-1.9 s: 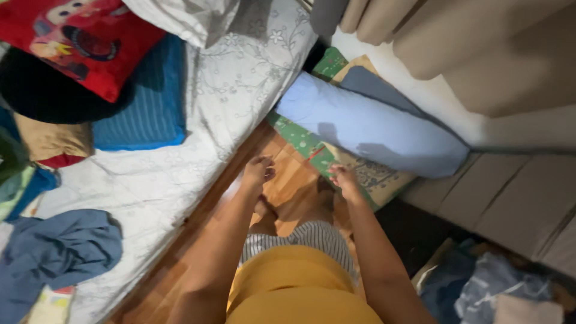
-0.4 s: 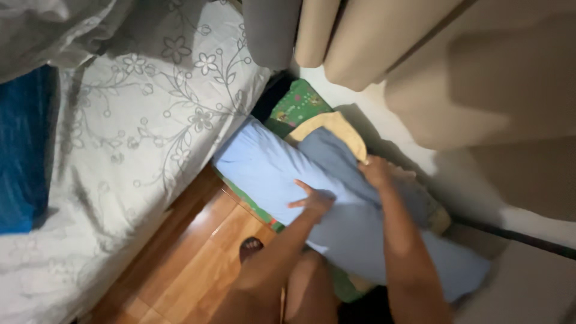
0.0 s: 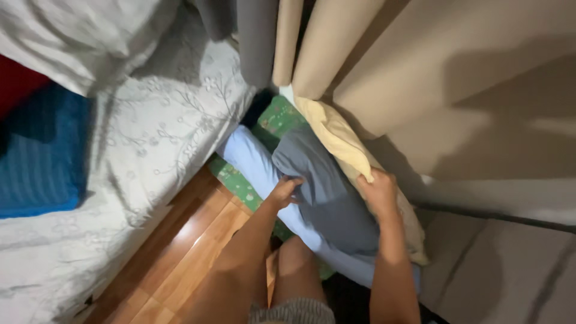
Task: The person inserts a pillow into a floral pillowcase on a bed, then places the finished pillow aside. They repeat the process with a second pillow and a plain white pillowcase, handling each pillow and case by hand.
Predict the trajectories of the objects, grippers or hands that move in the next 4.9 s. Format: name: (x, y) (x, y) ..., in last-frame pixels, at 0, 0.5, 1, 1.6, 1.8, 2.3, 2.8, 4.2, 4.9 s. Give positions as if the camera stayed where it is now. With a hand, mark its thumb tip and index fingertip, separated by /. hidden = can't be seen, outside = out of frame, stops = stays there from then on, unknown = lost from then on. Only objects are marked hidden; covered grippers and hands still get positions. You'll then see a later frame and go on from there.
cream pillow with blue pattern: (369, 176) (376, 165) (71, 262) outside outside outside outside outside outside
gray-blue pillow: (328, 191) (336, 227) stops
left hand: (303, 178)/(291, 172) (300, 183)/(277, 155) (112, 314)/(117, 290) outside outside outside outside outside outside
right hand: (359, 174)/(364, 172) (458, 190)/(464, 158) (133, 175)/(124, 136) outside outside outside outside outside outside

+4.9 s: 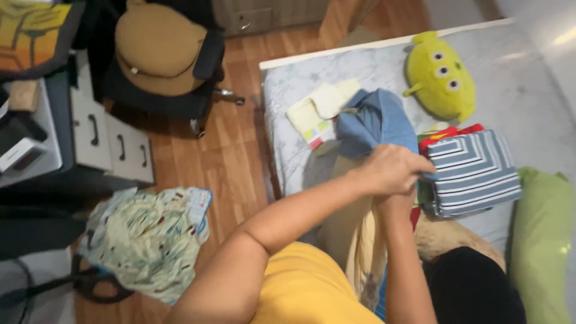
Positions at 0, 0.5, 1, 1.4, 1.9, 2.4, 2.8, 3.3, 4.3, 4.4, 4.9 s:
cream pillow with blue pattern: (356, 229) (345, 224) (326, 203) (316, 198) (334, 201) (301, 201) (295, 190) (322, 190) (347, 226) (358, 235) (335, 219)
blue pillowcase: (378, 128) (347, 118) (323, 102) (326, 86) (348, 52) (362, 59) (307, 83) (346, 98) (329, 132) (326, 135) (321, 128)
left hand: (412, 178)/(429, 174) (346, 194)/(337, 154) (319, 161)/(322, 147) (326, 152)/(332, 152) (317, 130)/(318, 128) (297, 133)/(283, 127) (256, 119)/(255, 109) (285, 124)/(276, 107) (348, 196)/(353, 189) (347, 209)/(351, 206) (328, 187)/(323, 186)
right hand: (383, 178)/(388, 167) (339, 140)/(339, 133) (334, 151)/(333, 147) (333, 136)/(335, 129) (374, 100)/(375, 95) (352, 148)/(333, 146) (359, 156)/(349, 155) (380, 162)/(382, 148) (331, 182)/(350, 165) (324, 179)/(342, 162) (338, 217)/(351, 196)

